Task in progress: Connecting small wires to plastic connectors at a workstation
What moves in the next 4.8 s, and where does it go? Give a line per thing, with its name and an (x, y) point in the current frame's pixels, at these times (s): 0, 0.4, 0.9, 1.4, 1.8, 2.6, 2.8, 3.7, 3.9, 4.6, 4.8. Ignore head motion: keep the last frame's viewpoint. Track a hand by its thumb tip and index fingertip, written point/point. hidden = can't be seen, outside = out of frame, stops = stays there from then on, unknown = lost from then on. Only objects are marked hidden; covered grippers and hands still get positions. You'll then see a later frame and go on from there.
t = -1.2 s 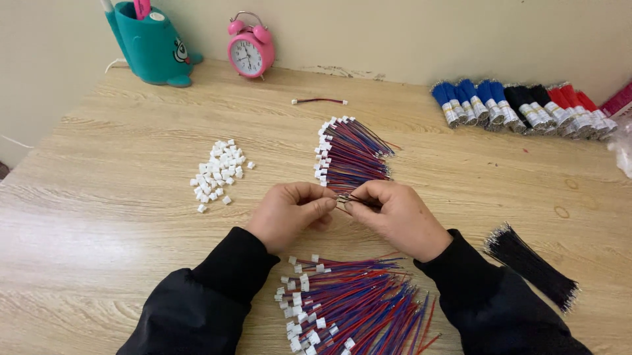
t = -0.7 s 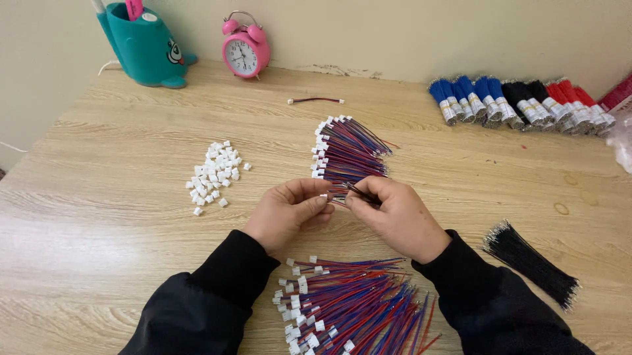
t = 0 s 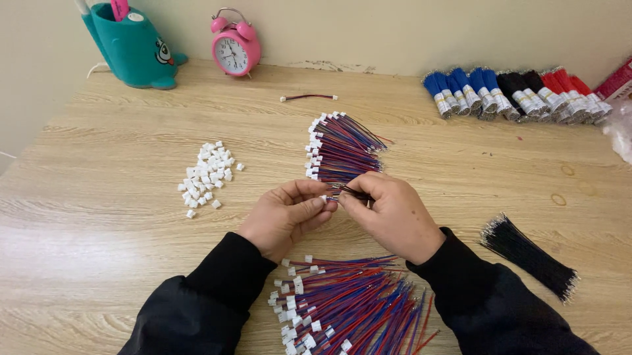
small bunch of black wires: (355, 193) (357, 194) (352, 196) (347, 181) (338, 200) (350, 202) (358, 195) (358, 194) (357, 195) (343, 183) (340, 187)
red and blue wires with white connector: (345, 260) (345, 260) (345, 260) (345, 260) (339, 258) (336, 216) (336, 213) (333, 205) (335, 206) (326, 206) (326, 206)
left hand: (322, 201)/(326, 188) (324, 201)/(326, 187) (328, 203)/(328, 190) (317, 242)/(324, 227) (313, 262)/(311, 253) (323, 207)/(325, 203) (323, 208)/(328, 202) (322, 206)/(326, 196) (325, 207)/(328, 197) (310, 212)/(315, 187) (290, 257)/(294, 234)
right hand: (343, 196)/(342, 199) (344, 196)/(344, 199) (339, 198)/(339, 199) (346, 186)/(342, 191) (340, 207)/(337, 208) (339, 207)/(333, 207) (339, 202)/(336, 203) (341, 204)/(339, 203) (340, 205)/(338, 206) (348, 181)/(341, 181) (339, 195)/(337, 197)

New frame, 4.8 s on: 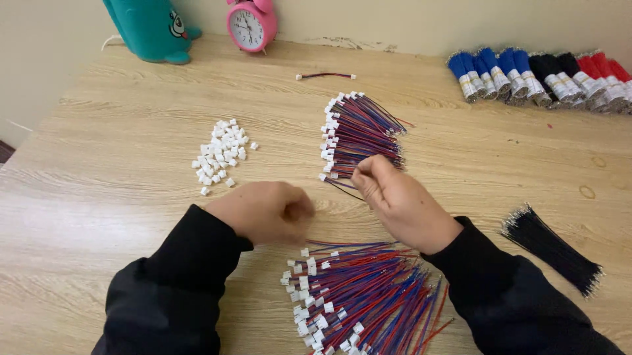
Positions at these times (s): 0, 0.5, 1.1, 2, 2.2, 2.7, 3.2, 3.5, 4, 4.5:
small bunch of black wires: (357, 170) (358, 184) (364, 188) (376, 176) (375, 175) (371, 182) (345, 220) (351, 199) (355, 187) (360, 174)
red and blue wires with white connector: (346, 245) (353, 216) (349, 195) (349, 185) (349, 183) (347, 185) (355, 185) (343, 184) (339, 153) (347, 153)
red and blue wires with white connector: hidden (348, 246) (348, 246) (348, 246) (348, 246) (348, 246) (348, 246) (348, 246) (346, 245) (342, 176)
left hand: (304, 239)/(307, 216) (322, 211)/(324, 204) (339, 191)/(342, 187) (338, 185)/(341, 169) (338, 185)/(341, 167) (348, 189)/(348, 172) (331, 178)/(338, 156) (309, 246)/(312, 229) (310, 245)/(310, 242) (336, 186)/(337, 172)
right hand: (357, 177)/(354, 180) (354, 185)/(349, 191) (353, 189)/(349, 188) (357, 183)/(355, 186) (357, 185)/(355, 186) (353, 183)/(353, 186) (342, 229)/(339, 225) (347, 206)/(346, 199) (350, 160)/(345, 156) (351, 172)/(346, 174)

